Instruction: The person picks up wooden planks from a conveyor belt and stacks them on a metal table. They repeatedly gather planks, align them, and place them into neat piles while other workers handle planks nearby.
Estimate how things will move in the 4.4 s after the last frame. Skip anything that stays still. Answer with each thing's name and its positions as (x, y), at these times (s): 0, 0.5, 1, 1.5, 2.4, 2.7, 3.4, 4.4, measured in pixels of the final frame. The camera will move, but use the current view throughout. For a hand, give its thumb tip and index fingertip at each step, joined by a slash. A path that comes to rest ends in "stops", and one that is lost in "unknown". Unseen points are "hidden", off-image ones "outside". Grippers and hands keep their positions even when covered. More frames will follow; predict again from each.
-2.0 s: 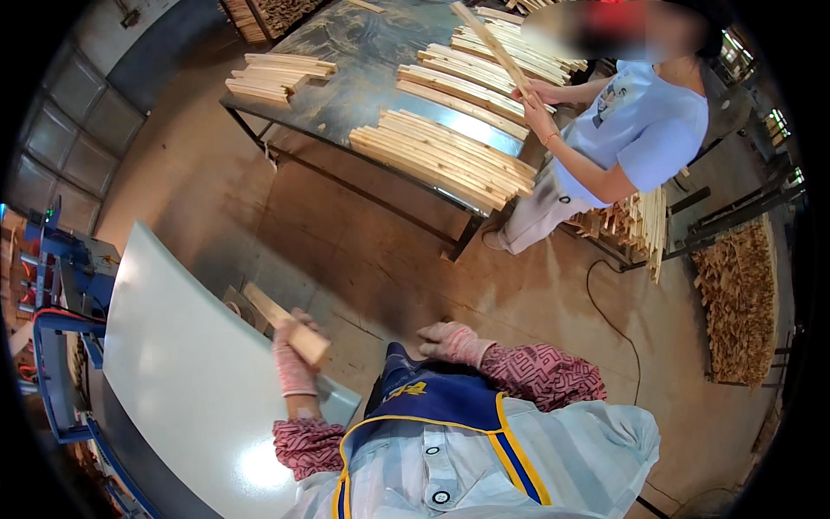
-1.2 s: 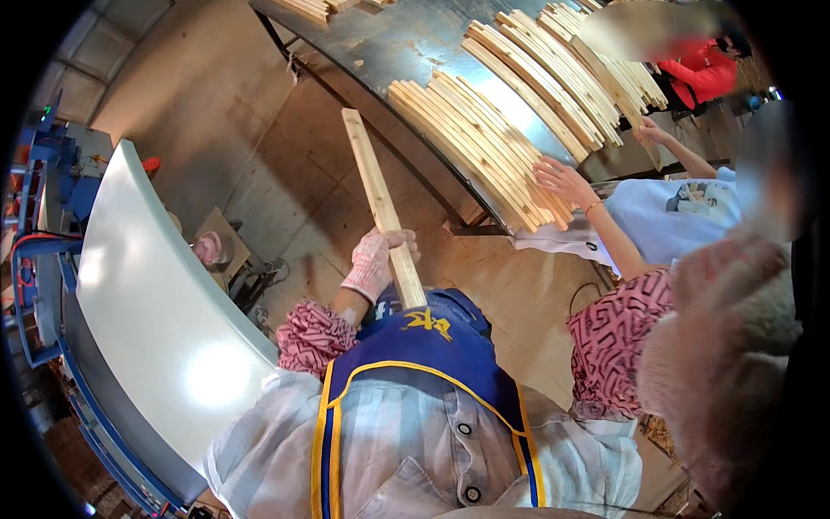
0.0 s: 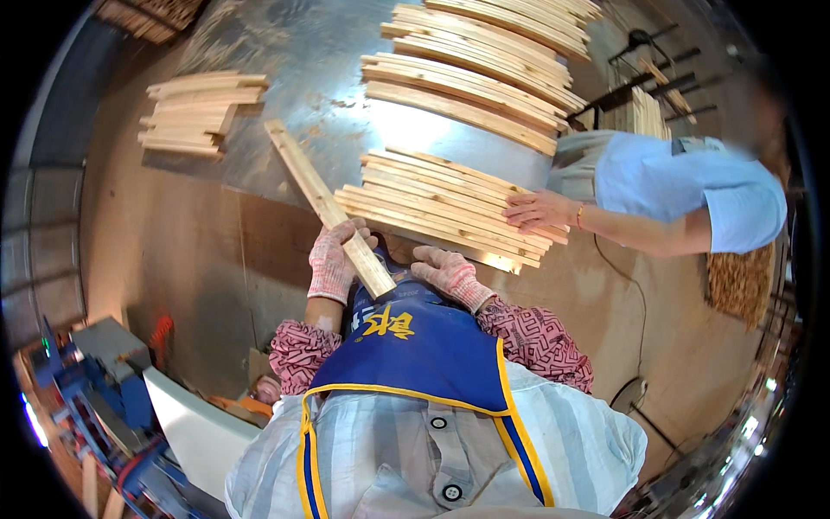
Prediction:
long wooden plank: (327, 205) (295, 155) (285, 139) (294, 136) (286, 144) (285, 145) (286, 145) (291, 154)
left hand: (346, 225)/(345, 217) (302, 166)/(304, 167) (287, 142)/(293, 150) (299, 141)/(307, 149) (282, 146)/(296, 154) (267, 150)/(295, 153) (271, 148)/(295, 153) (281, 151)/(303, 163)
right hand: (412, 268)/(416, 250) (380, 231)/(404, 212) (450, 199)/(482, 189) (398, 221)/(409, 208) (383, 223)/(396, 208) (383, 224)/(396, 210) (388, 226)/(401, 211) (385, 232)/(398, 218)

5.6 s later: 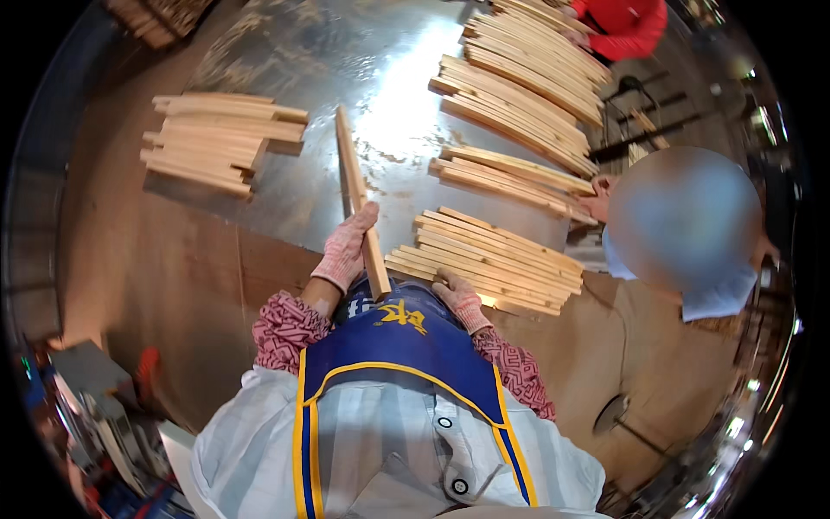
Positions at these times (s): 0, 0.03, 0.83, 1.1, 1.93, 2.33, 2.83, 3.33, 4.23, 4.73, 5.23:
long wooden plank: (361, 201) (363, 200) (368, 198) (377, 199) (369, 193) (371, 191) (368, 199) (360, 200) (360, 195) (350, 202) (348, 205)
wooden plank: hidden hidden hidden hidden hidden hidden hidden (499, 201) (500, 236) (489, 266) (506, 314)
left hand: (371, 209)/(375, 214) (370, 207)/(376, 213) (364, 218)/(372, 212) (369, 217)/(379, 220) (376, 218)/(385, 223) (382, 221)/(386, 221) (377, 215)/(381, 218) (367, 219)/(371, 222) (364, 212)/(372, 220) (356, 213)/(366, 213) (365, 226)/(365, 217)
right hand: (433, 286)/(439, 269) (434, 286)/(440, 271) (387, 251)/(392, 249) (394, 252)/(400, 247) (389, 271)/(399, 245) (389, 271)/(402, 240) (437, 231)/(439, 227) (500, 207)/(502, 212) (488, 233)/(481, 238) (493, 269)/(487, 260) (510, 313)/(507, 301)

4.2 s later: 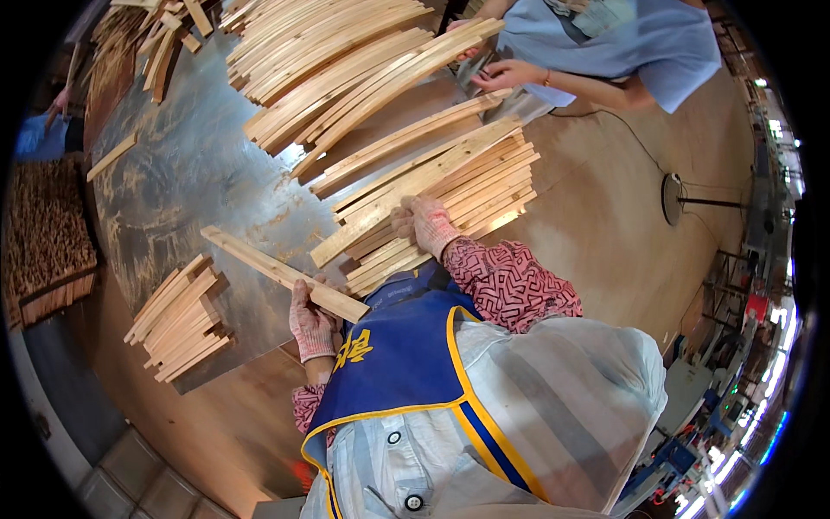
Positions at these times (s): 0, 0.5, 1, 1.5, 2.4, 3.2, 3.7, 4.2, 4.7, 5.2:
long wooden plank: (284, 272) (279, 291) (282, 290) (305, 283) (691, 136) (626, 58) (595, 68) (643, 91) (625, 221) (535, 313)
wooden plank: (415, 189) (432, 219) (480, 248) (572, 237) (654, 202) (578, 45) (516, 21) hidden hidden hidden
left hand: (298, 282)/(310, 277) (290, 295)/(298, 284) (307, 293)/(302, 284) (357, 275)/(334, 264) (664, 187)/(658, 170) (645, 112)/(628, 100) (641, 122)/(623, 111) (654, 158)/(642, 139) (647, 280)/(634, 280) (595, 327)/(574, 340)
right hand: (403, 197)/(400, 207) (437, 219)/(426, 215) (482, 246)/(473, 236) (570, 232)/(569, 226) (630, 222)/(627, 219) (598, 92)/(597, 90) (531, 61)/(527, 55) (585, 119)/(577, 112) (580, 200)/(574, 198) (544, 293)/(530, 292)

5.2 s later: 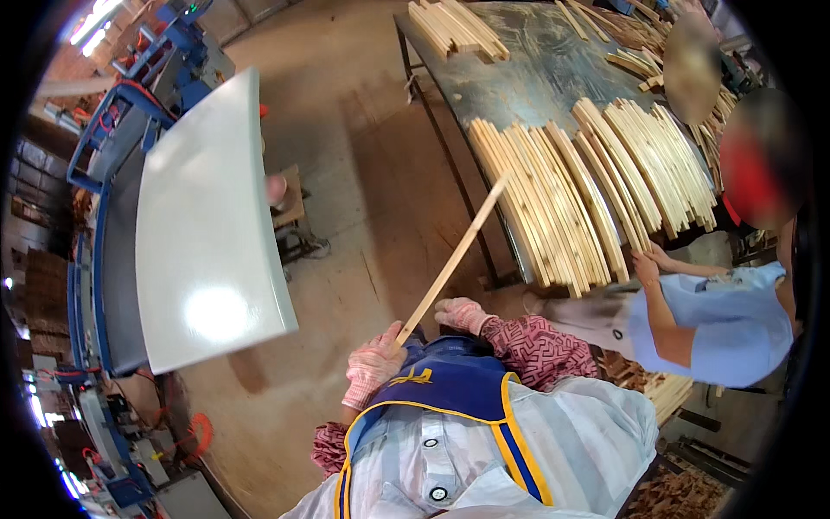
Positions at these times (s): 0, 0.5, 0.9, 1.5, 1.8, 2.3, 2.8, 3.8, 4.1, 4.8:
long wooden plank: (451, 262) (429, 134) (453, 85) (482, 98) (475, 87) (486, 78) (510, 81) (513, 98) (512, 96) (496, 53)
pile of uneven wooden planks: (456, 29) (456, 29) (456, 29) (456, 29) (456, 29) (450, 27) (489, 18) (511, 18) stops
thin wooden plank: hidden hidden hidden (470, 48) (470, 48) (470, 48) (470, 48) (520, 34) (514, 36) hidden
left hand: (405, 353)/(396, 322) (386, 204)/(380, 183) (392, 118)/(393, 102) (401, 69)/(399, 66) (414, 48)/(410, 53) (435, 42)/(417, 42) (480, 28)/(460, 28) (524, 11)/(536, 16) (531, 22)/(532, 24) (444, 56)/(455, 62)
right hand: (438, 319)/(438, 311) (394, 182)/(390, 184) (417, 103)/(417, 104) (460, 101)/(467, 105) (457, 86)/(470, 92) (465, 78)/(474, 81) (489, 76)/(497, 85) (476, 84)/(485, 92) (477, 82)/(484, 89) (474, 47)/(482, 59)

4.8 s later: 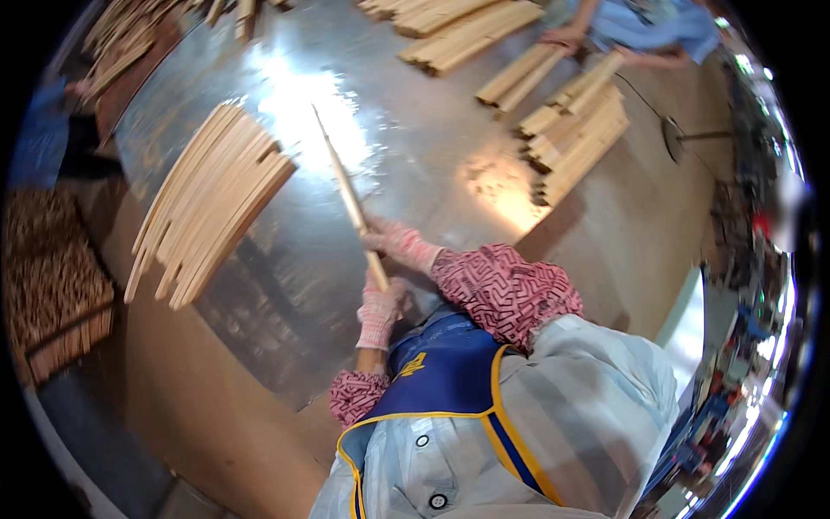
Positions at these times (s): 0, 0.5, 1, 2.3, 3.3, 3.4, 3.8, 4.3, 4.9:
long wooden plank: (348, 195) (605, 184) (618, 153) (520, 69) (456, 13) (488, 21) (512, 82) (507, 53) (512, 35)
row of aligned wooden planks: (577, 143) (577, 143) (570, 133) (457, 134) (460, 154) (461, 150) (458, 142) (394, 135) (300, 150)
left hand: (401, 279)/(382, 261) (491, 254)/(462, 222) (551, 102)/(536, 74) (452, 153)/(438, 168) (456, 152)/(442, 168) (457, 148)/(443, 163) (446, 140)/(431, 156) (424, 110)/(397, 116) (486, 127)/(470, 105)
right hand: (365, 234)/(363, 218) (544, 192)/(537, 196) (582, 158)/(580, 176) (507, 95)/(501, 93) (458, 37)/(456, 40) (486, 48)/(483, 53) (506, 124)/(502, 113) (483, 93)/(483, 99) (501, 85)/(497, 91)

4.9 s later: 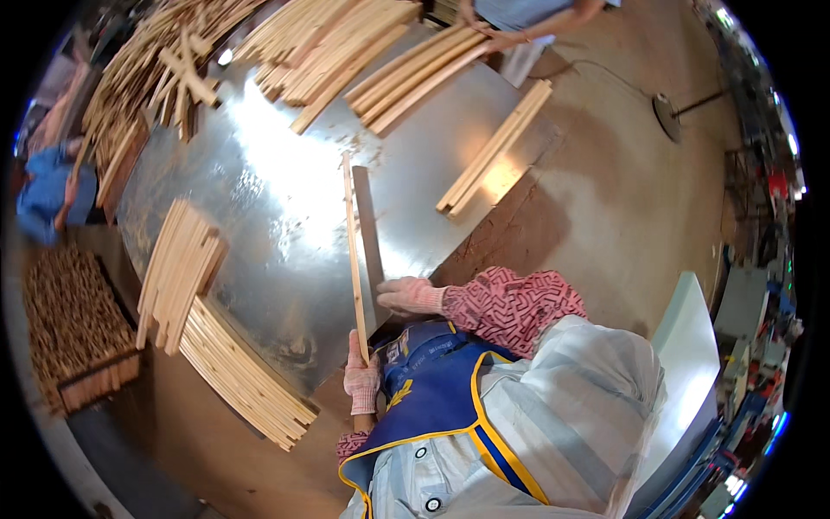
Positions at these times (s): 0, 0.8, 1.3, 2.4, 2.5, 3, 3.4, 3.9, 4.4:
long wooden plank: (354, 253) (438, 133) (416, 139) stops
left hand: (380, 352)/(355, 328) (402, 187)/(391, 182) (371, 234)/(368, 229) (359, 263)/(359, 262) (359, 263)/(358, 263) (366, 265)/(366, 263) (369, 272)/(365, 267) (368, 276)/(366, 271) (364, 276)/(366, 271)
right hand: (383, 296)/(386, 294) (462, 257)/(464, 260) (443, 254)/(446, 247) (458, 238)/(458, 233) (456, 235)/(456, 231) (462, 228)/(464, 223) (460, 233)/(456, 229) (452, 221)/(452, 213) (458, 239)/(452, 236)

